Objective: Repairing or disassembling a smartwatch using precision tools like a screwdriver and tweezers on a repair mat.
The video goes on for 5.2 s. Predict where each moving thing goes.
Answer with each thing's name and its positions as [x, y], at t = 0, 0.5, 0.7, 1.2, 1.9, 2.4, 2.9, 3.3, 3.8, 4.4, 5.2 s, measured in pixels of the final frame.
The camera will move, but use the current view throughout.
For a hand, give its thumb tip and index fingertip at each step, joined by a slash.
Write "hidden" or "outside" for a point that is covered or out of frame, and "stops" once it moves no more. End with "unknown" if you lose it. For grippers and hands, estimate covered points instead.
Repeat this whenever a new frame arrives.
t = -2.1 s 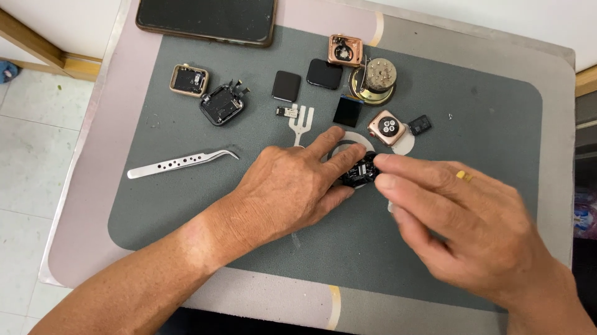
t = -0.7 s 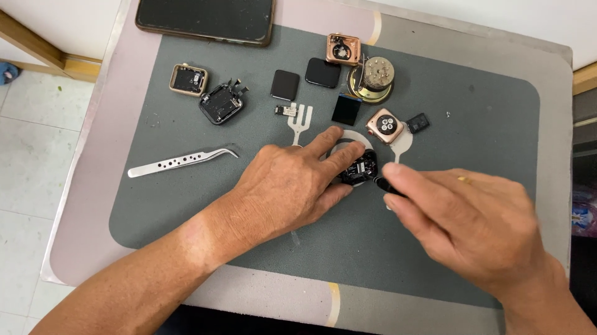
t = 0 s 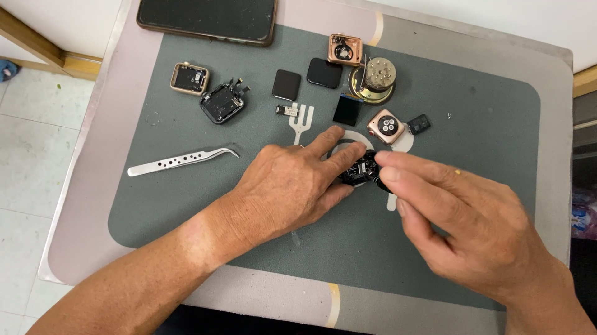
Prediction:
black precision screwdriver: [383, 185] [393, 186] [394, 187] [398, 189] [389, 187] [383, 185] [411, 188] [398, 186] [385, 185] [389, 186] [394, 188]
right hand: [406, 194]/[391, 174] [399, 187]/[400, 170] [402, 199]/[386, 186] [400, 193]/[398, 171] [388, 206]/[386, 180] [411, 199]/[390, 173] [403, 188]/[412, 158] [404, 183]/[400, 162] [399, 193]/[395, 176] [409, 195]/[388, 181] [397, 192]/[399, 175]

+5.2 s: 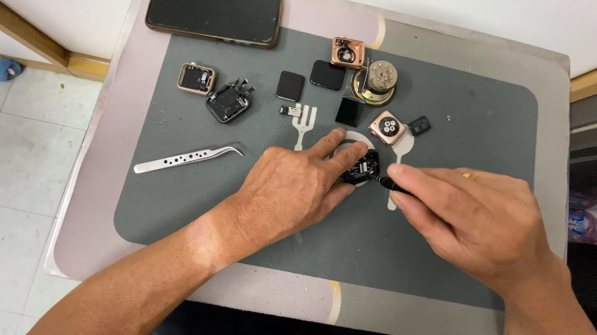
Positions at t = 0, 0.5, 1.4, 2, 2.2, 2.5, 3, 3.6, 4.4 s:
right hand: [398, 190]/[399, 173] [405, 180]/[404, 163] [398, 191]/[397, 171] [394, 196]/[399, 164] [407, 198]/[385, 179] [407, 191]/[401, 168] [397, 188]/[401, 170] [409, 193]/[390, 177] [413, 186]/[395, 172]

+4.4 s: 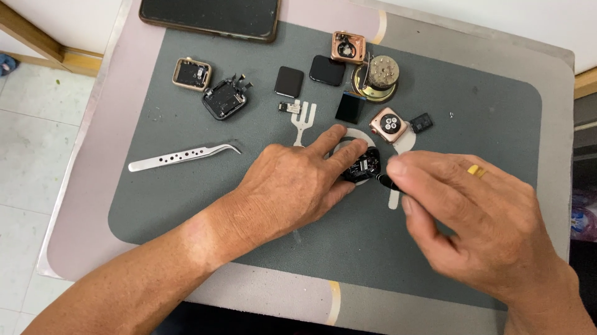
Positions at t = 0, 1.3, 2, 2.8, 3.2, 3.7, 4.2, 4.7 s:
right hand: [415, 186]/[397, 171] [396, 199]/[389, 179] [414, 198]/[389, 180] [401, 188]/[396, 172] [412, 202]/[382, 188] [396, 194]/[394, 176] [399, 193]/[399, 168] [407, 195]/[390, 182]

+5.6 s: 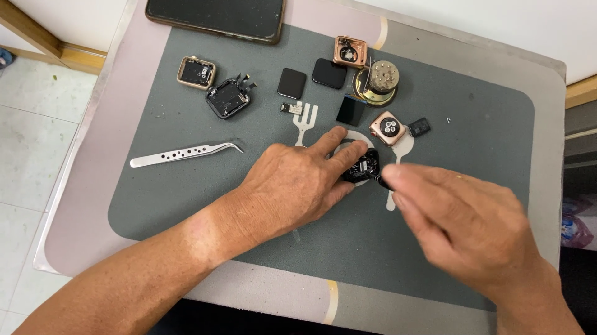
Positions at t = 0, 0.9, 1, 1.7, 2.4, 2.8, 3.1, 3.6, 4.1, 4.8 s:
black precision screwdriver: [382, 182] [409, 188] [391, 182] [398, 181] [408, 177] [404, 185] [403, 182] [396, 181] [378, 177] [377, 176]
right hand: [399, 190]/[396, 173] [401, 185]/[408, 161] [404, 189]/[396, 167] [416, 186]/[399, 160] [408, 174]/[405, 149] [403, 180]/[403, 162] [404, 182]/[401, 157] [398, 185]/[402, 166] [390, 187]/[387, 174] [398, 188]/[386, 174]

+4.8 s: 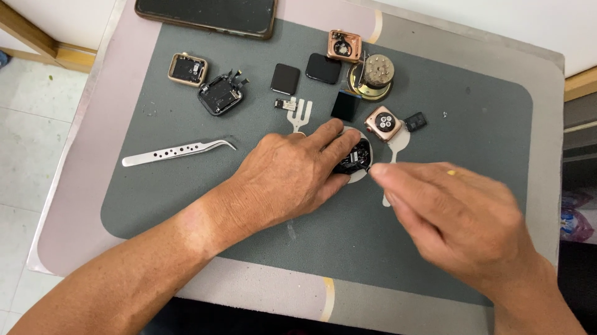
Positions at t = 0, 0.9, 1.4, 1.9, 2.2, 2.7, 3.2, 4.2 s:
black precision screwdriver: [371, 172] [374, 174] [375, 174] [394, 178] [388, 177] [389, 180] [376, 175] [376, 174]
right hand: [393, 184]/[380, 170] [390, 183]/[385, 169] [400, 185]/[384, 164] [391, 178]/[398, 162] [388, 181]/[392, 162] [391, 188]/[389, 160] [391, 181]/[385, 166] [404, 192]/[386, 165]

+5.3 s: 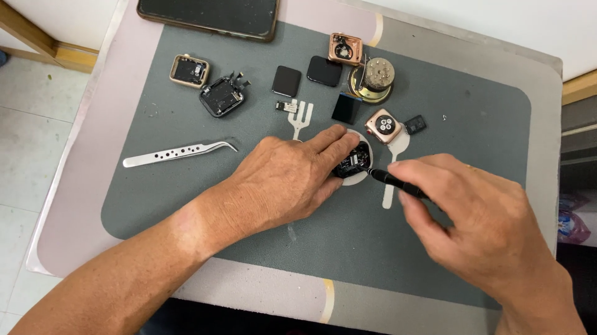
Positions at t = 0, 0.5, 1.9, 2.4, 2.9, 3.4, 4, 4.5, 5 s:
black precision screwdriver: [401, 184] [392, 189] [403, 184] [395, 189] [402, 186] [394, 185] [398, 186] [396, 184] [386, 187]
right hand: [409, 186]/[399, 168] [389, 189]/[386, 169] [396, 181]/[404, 150] [392, 185]/[390, 161] [388, 182]/[401, 156] [397, 184]/[392, 161] [381, 194]/[396, 157] [389, 184]/[394, 157] [394, 191]/[387, 168]

